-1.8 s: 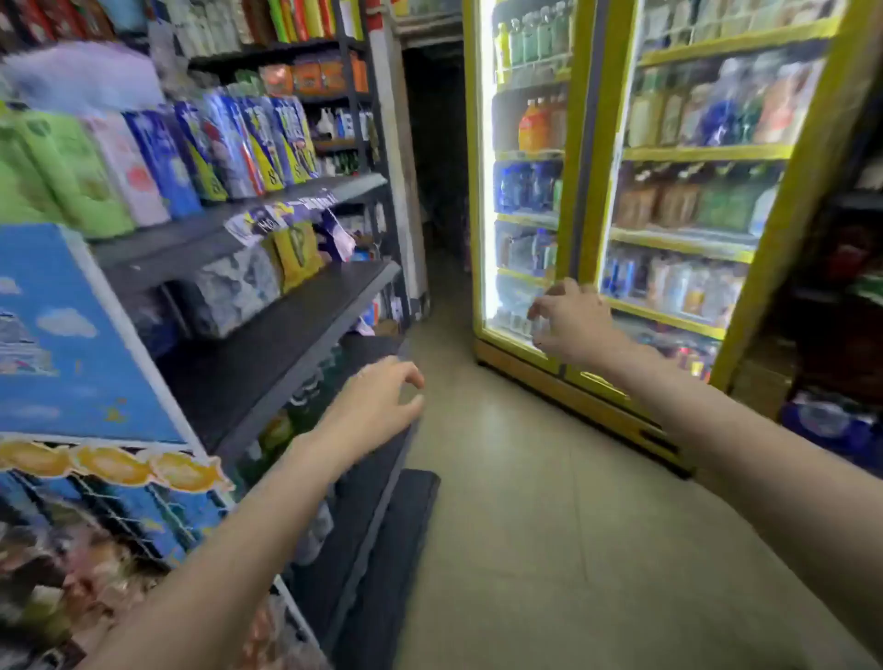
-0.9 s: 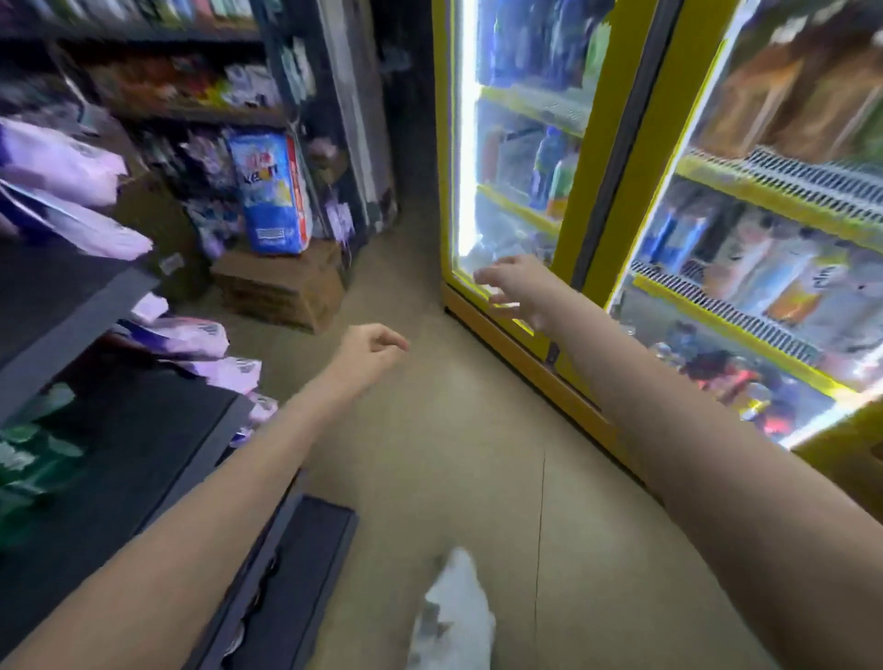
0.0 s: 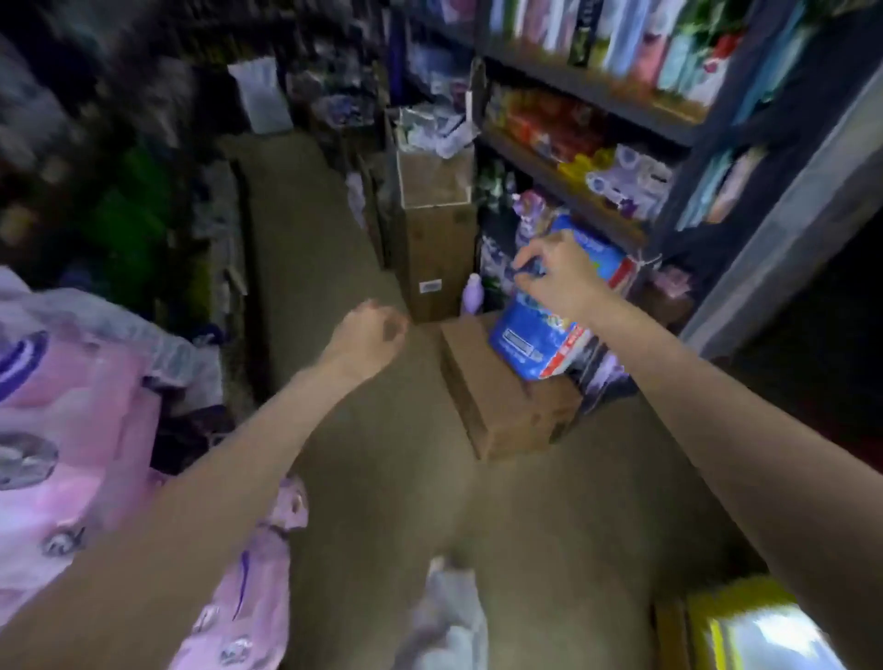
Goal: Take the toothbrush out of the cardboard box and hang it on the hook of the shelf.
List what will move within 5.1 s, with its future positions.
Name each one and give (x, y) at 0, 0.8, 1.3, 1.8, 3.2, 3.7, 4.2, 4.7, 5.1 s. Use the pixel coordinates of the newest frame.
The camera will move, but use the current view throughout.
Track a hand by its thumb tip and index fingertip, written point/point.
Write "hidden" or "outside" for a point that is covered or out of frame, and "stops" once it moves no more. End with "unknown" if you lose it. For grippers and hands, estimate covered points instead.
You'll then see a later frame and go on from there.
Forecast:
yellow and orange children's toothbrush pack: hidden hidden (420, 113) (420, 113) (426, 82) (426, 77) (428, 90) (429, 63) outside
green toothbrush in pastel pack: hidden hidden hidden (419, 127) (419, 127) (419, 127) (425, 122) (434, 97) outside
left hand: (395, 334)/(400, 328) (311, 77)/(314, 79) (296, 30)/(302, 34) outside (420, 70)/(428, 71) (420, 74)/(424, 70) (422, 95)/(428, 95) (425, 78)/(429, 73) outside
right hand: (516, 278)/(514, 271) (384, 40)/(386, 41) (370, 9)/(376, 8) outside (424, 83)/(437, 76) (433, 78)/(435, 77) (420, 117)/(432, 121) (429, 93)/(442, 96) outside

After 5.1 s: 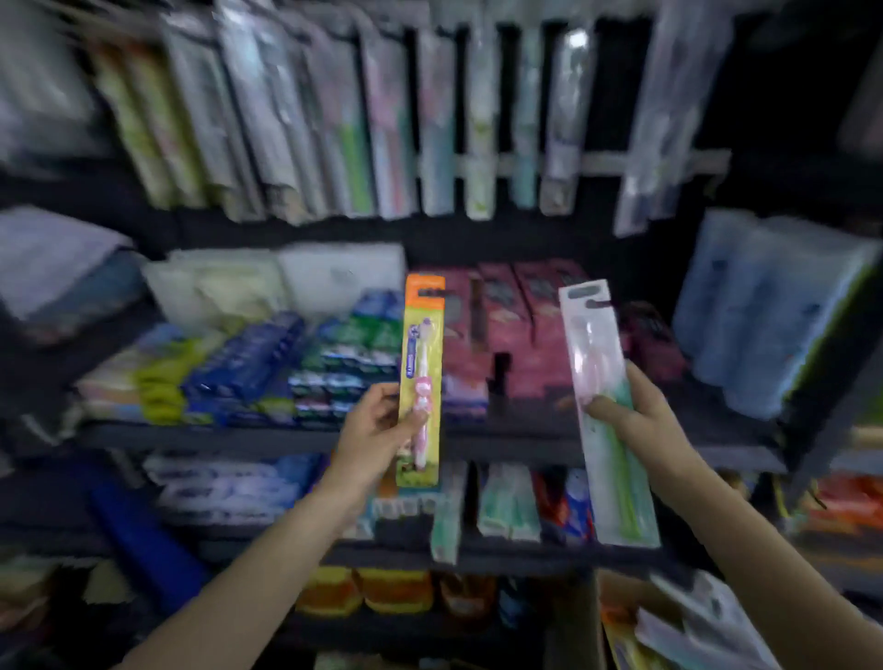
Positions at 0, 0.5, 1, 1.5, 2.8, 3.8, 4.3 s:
yellow and orange children's toothbrush pack: (421, 380) (121, 226) (147, 199) (145, 135) (141, 158) stops
green toothbrush in pastel pack: (608, 412) (203, 293) (192, 261) (186, 182) (412, 191) (359, 161) (359, 161)
left hand: (422, 416)/(418, 399) (99, 261)/(92, 249) outside outside (313, 348)/(307, 306) (371, 424)/(381, 396) (606, 619)/(614, 598)
right hand: (580, 406)/(581, 377) (117, 278)/(137, 264) (113, 235)/(123, 223) (115, 171)/(140, 165) (375, 159)/(382, 156) (541, 350)/(545, 329) outside/(812, 628)

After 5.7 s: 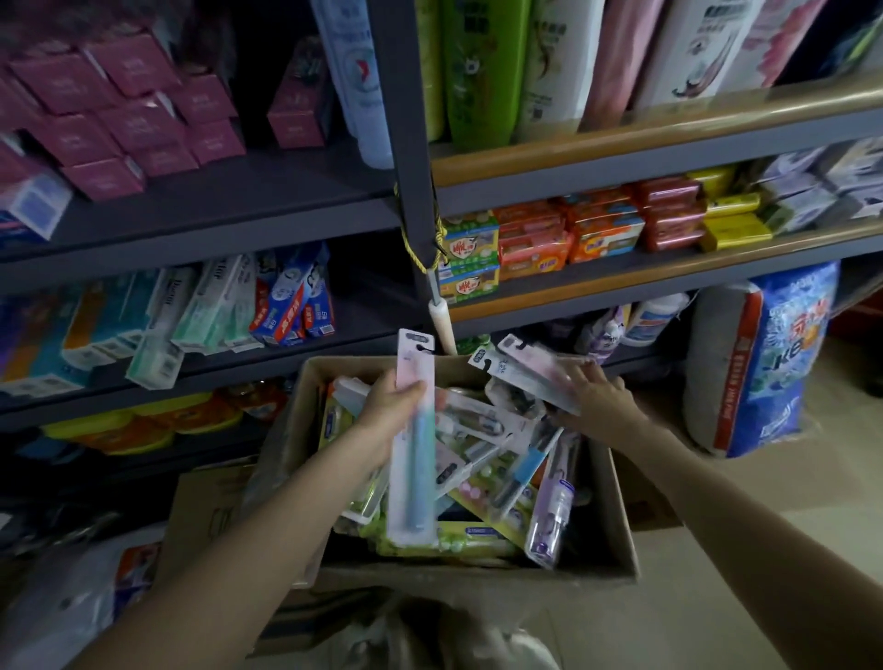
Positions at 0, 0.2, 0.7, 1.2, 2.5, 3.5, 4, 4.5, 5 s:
blue toothbrush in pastel pack: (413, 437) (394, 441) (251, 442) outside outside outside outside outside outside
pink toothbrush in pastel pack: (535, 378) (518, 404) (265, 466) outside outside outside outside outside outside
lilac toothbrush in pastel pack: (549, 366) (520, 402) outside hidden hidden hidden hidden hidden hidden
left hand: (423, 385)/(430, 377) (411, 395)/(410, 383) (195, 425)/(201, 408) outside outside outside outside outside outside
right hand: (552, 414)/(567, 361) (536, 424)/(540, 399) (227, 448)/(234, 442) (41, 358)/(55, 373) outside outside outside outside outside

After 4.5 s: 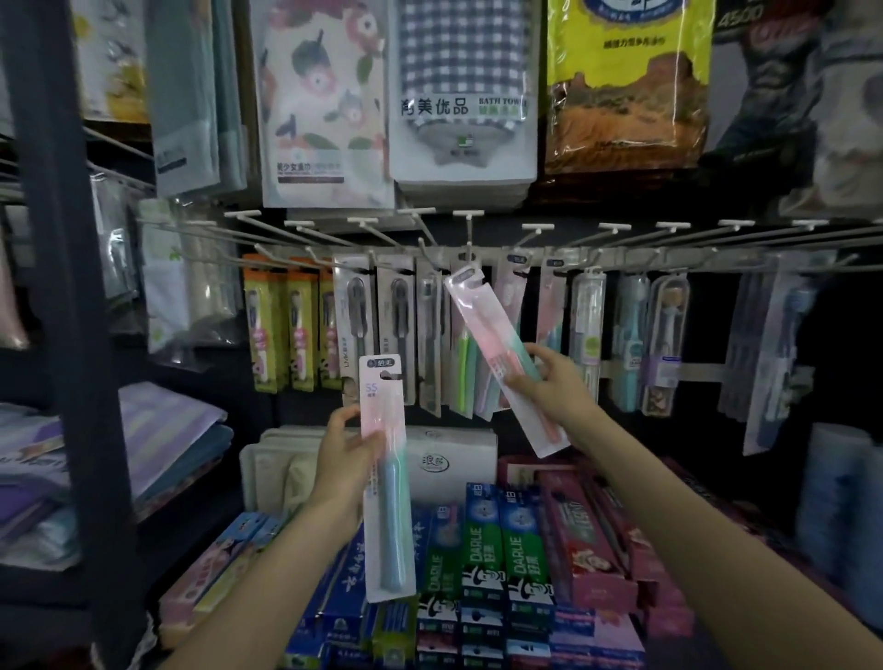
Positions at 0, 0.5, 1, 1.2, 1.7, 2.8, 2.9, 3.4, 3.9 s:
blue toothbrush in pastel pack: (386, 477) (377, 488) (381, 491) (380, 496) (426, 471) (441, 444) (435, 429) (394, 443) (448, 420)
pink toothbrush in pastel pack: (506, 359) (572, 383) (579, 417) (563, 441) (590, 430) (591, 404) (612, 391) (540, 347) (518, 343)
left hand: (386, 441)/(374, 409) (379, 451)/(372, 420) (383, 452)/(375, 421) (384, 456)/(376, 423) (424, 436)/(420, 414) (435, 416)/(435, 404) (430, 409)/(432, 396) (387, 416)/(389, 407) (440, 398)/(444, 386)
right hand: (501, 378)/(507, 347) (565, 396)/(574, 371) (569, 430)/(573, 411) (557, 454)/(549, 439) (580, 440)/(584, 428) (583, 433)/(587, 417) (601, 422)/(605, 408) (545, 363)/(552, 333) (518, 378)/(523, 360)

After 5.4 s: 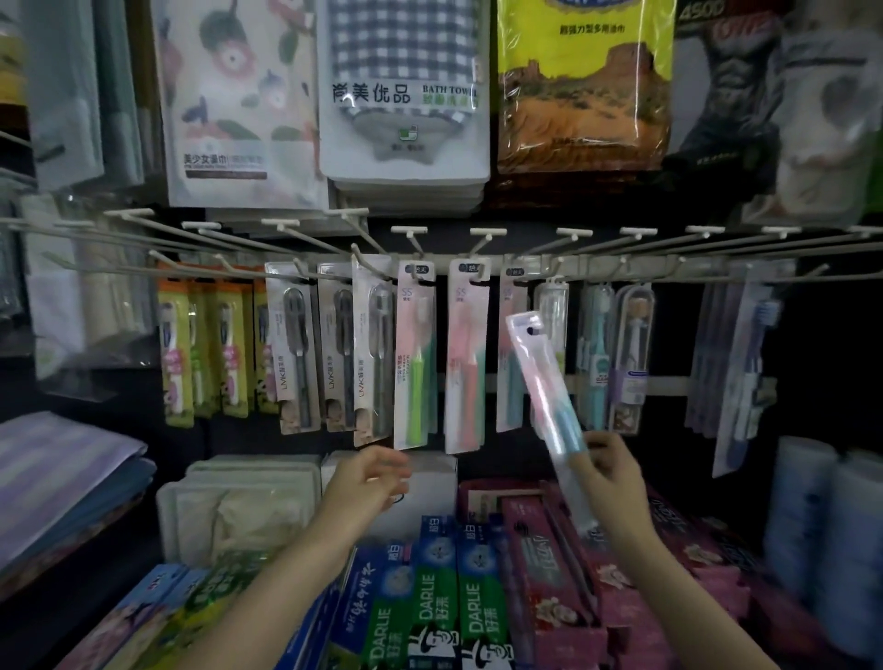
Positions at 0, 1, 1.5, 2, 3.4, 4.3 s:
blue toothbrush in pastel pack: (552, 419) (537, 370) (501, 357) stops
toothbrush in slim clear case: hidden hidden outside outside (709, 421) (646, 371)
left hand: (394, 469)/(410, 461) (417, 523)/(434, 515) outside outside (591, 469)/(600, 446) (545, 532)/(558, 511)
right hand: (567, 449)/(573, 440) (562, 437)/(576, 424) outside outside (648, 368)/(655, 354) (617, 325)/(621, 316)

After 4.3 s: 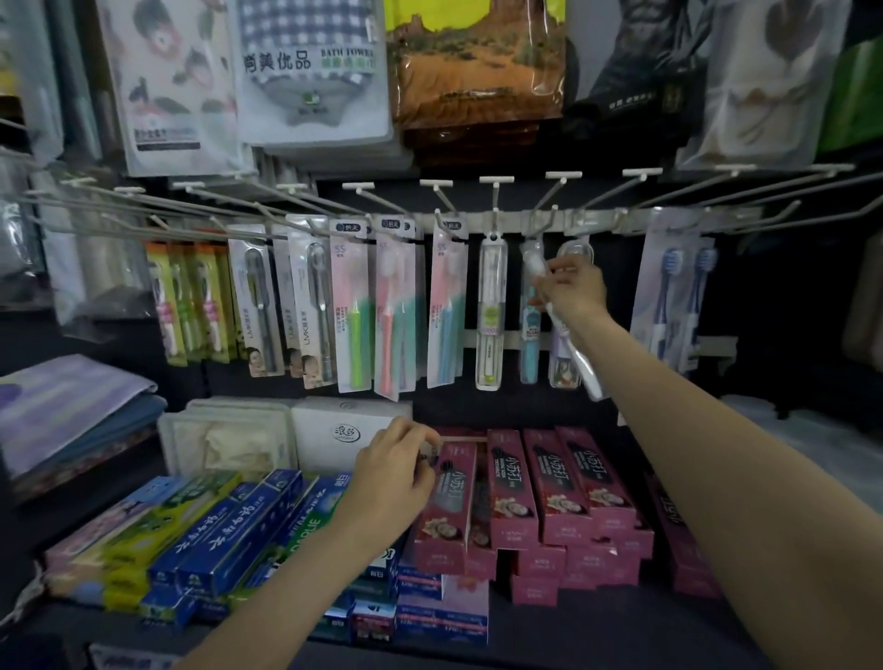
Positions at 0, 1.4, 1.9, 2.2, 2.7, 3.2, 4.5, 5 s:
gray toothbrush in white pack: hidden outside outside outside outside outside (186, 333) (230, 315)
lilac toothbrush in pastel pack: hidden outside outside outside outside outside (209, 392) (223, 411)
left hand: (426, 457)/(443, 441) outside outside outside outside outside (162, 355)/(178, 328) (217, 338)/(229, 316)
right hand: (538, 276)/(544, 268) outside outside outside outside outside (237, 380)/(255, 344) (265, 400)/(280, 363)

